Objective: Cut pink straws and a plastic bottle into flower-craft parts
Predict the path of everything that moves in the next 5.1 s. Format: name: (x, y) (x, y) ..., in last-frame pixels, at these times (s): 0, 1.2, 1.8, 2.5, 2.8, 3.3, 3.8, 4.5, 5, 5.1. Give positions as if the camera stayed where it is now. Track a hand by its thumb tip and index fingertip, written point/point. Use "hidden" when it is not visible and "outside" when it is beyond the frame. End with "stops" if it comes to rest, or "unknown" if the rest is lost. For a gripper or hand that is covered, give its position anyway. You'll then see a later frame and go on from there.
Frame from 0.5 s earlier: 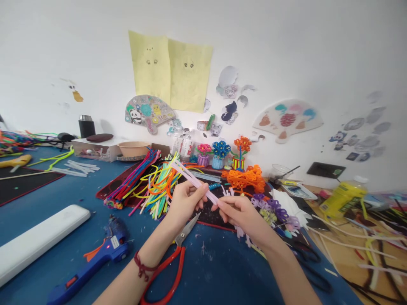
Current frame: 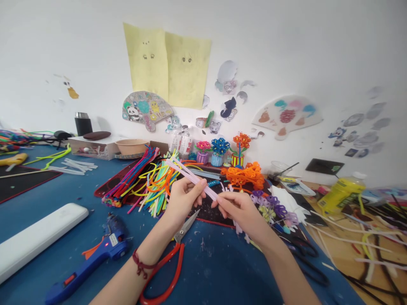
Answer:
red and yellow handled scissors: (177, 241) (177, 241) (179, 237) (199, 226) (203, 225) (203, 226) (203, 230) (205, 231) (202, 259) (202, 259)
few long pink pipe cleaners: (205, 187) (208, 182) (228, 173) (234, 175) (223, 181) (218, 191) (216, 193) (231, 197) (264, 190) (274, 193)
short pink pipe cleaner piece: hidden hidden hidden hidden hidden hidden hidden (177, 224) (176, 239) (174, 240)
left hand: (209, 181)/(206, 190) (205, 179)/(205, 194) (157, 262)/(164, 256) (211, 254)/(199, 236) (210, 246)/(202, 243) (206, 247)/(197, 250) (213, 240)/(194, 262) (211, 244)/(197, 261) (171, 250)/(172, 250) (164, 249)/(165, 253)
right hand: (218, 200)/(214, 211) (221, 195)/(219, 204) (234, 183)/(228, 190) (238, 182)/(233, 193) (231, 188)/(228, 201) (226, 199)/(225, 210) (224, 201)/(225, 213) (230, 193)/(229, 202) (258, 179)/(254, 179) (275, 174)/(268, 174)

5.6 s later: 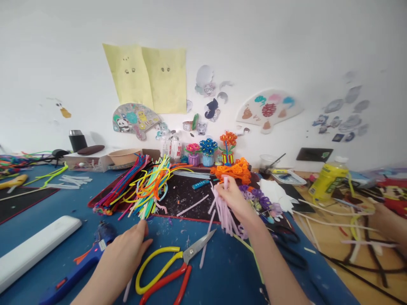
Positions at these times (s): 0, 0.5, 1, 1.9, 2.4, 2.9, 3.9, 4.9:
red and yellow handled scissors: (186, 258) (186, 258) (186, 258) (186, 258) (186, 258) (186, 253) (177, 217) (177, 217)
bundle of short pink pipe cleaners: (225, 214) (219, 210) (214, 209) (199, 199) (215, 192) (225, 190) (201, 201) (223, 188)
short pink pipe cleaner piece: (166, 223) (173, 208) (200, 197) (205, 193) hidden hidden hidden hidden
short pink pipe cleaner piece: (193, 206) (193, 206) (202, 200) (208, 205) hidden hidden hidden hidden
short pink pipe cleaner piece: (127, 290) hidden hidden hidden hidden hidden (178, 178) (208, 202)
single pink pipe cleaner: (207, 239) (207, 239) (207, 239) (208, 236) (210, 233) (212, 232) (206, 239) hidden
left hand: (146, 238)/(145, 241) (166, 215)/(172, 211) (193, 206)/(193, 204) (204, 205)/(206, 206) (179, 247)/(177, 250) (155, 248)/(163, 252) (184, 174)/(185, 187) (201, 212)/(201, 216)
right hand: (217, 185)/(221, 177) (213, 201)/(218, 186) (215, 206)/(216, 191) (208, 189)/(213, 188) (221, 180)/(226, 180) (227, 177)/(233, 178) (206, 185)/(213, 186) (228, 171)/(233, 180)

